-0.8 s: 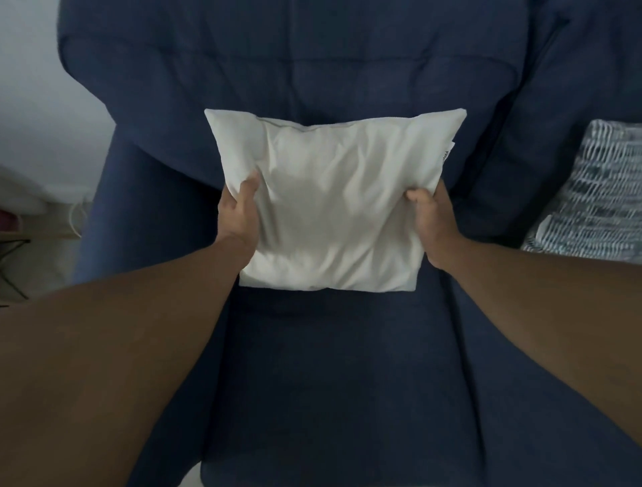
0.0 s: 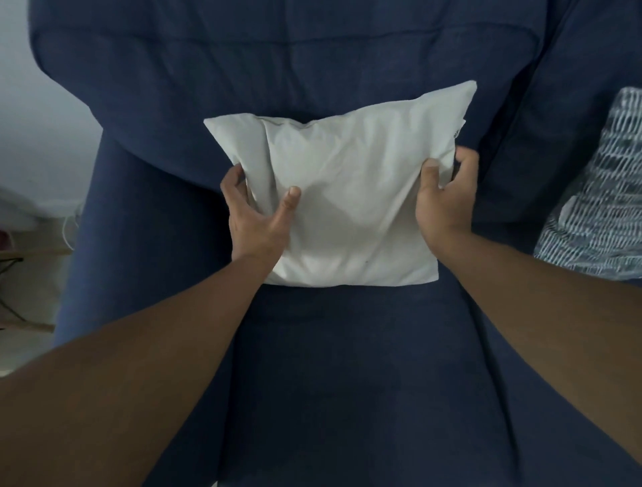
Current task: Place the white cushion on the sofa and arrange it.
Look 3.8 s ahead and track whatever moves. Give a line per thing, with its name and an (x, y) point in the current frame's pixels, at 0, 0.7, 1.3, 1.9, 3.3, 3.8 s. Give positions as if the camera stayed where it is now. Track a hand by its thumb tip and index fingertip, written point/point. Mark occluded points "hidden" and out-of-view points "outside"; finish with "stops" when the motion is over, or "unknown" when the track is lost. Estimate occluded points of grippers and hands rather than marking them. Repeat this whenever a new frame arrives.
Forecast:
white square cushion: (349, 199) (352, 190) (353, 191) (358, 188) (353, 190) (351, 188)
left hand: (300, 188)/(243, 168) (269, 128)/(244, 121) (352, 207)/(346, 158) (332, 155)/(338, 107) (251, 149)/(264, 147) (248, 185)/(267, 192)
right hand: (435, 166)/(444, 157) (452, 138)/(457, 151) (354, 207)/(366, 162) (410, 158)/(435, 114) (448, 204)/(431, 219) (453, 207)/(428, 214)

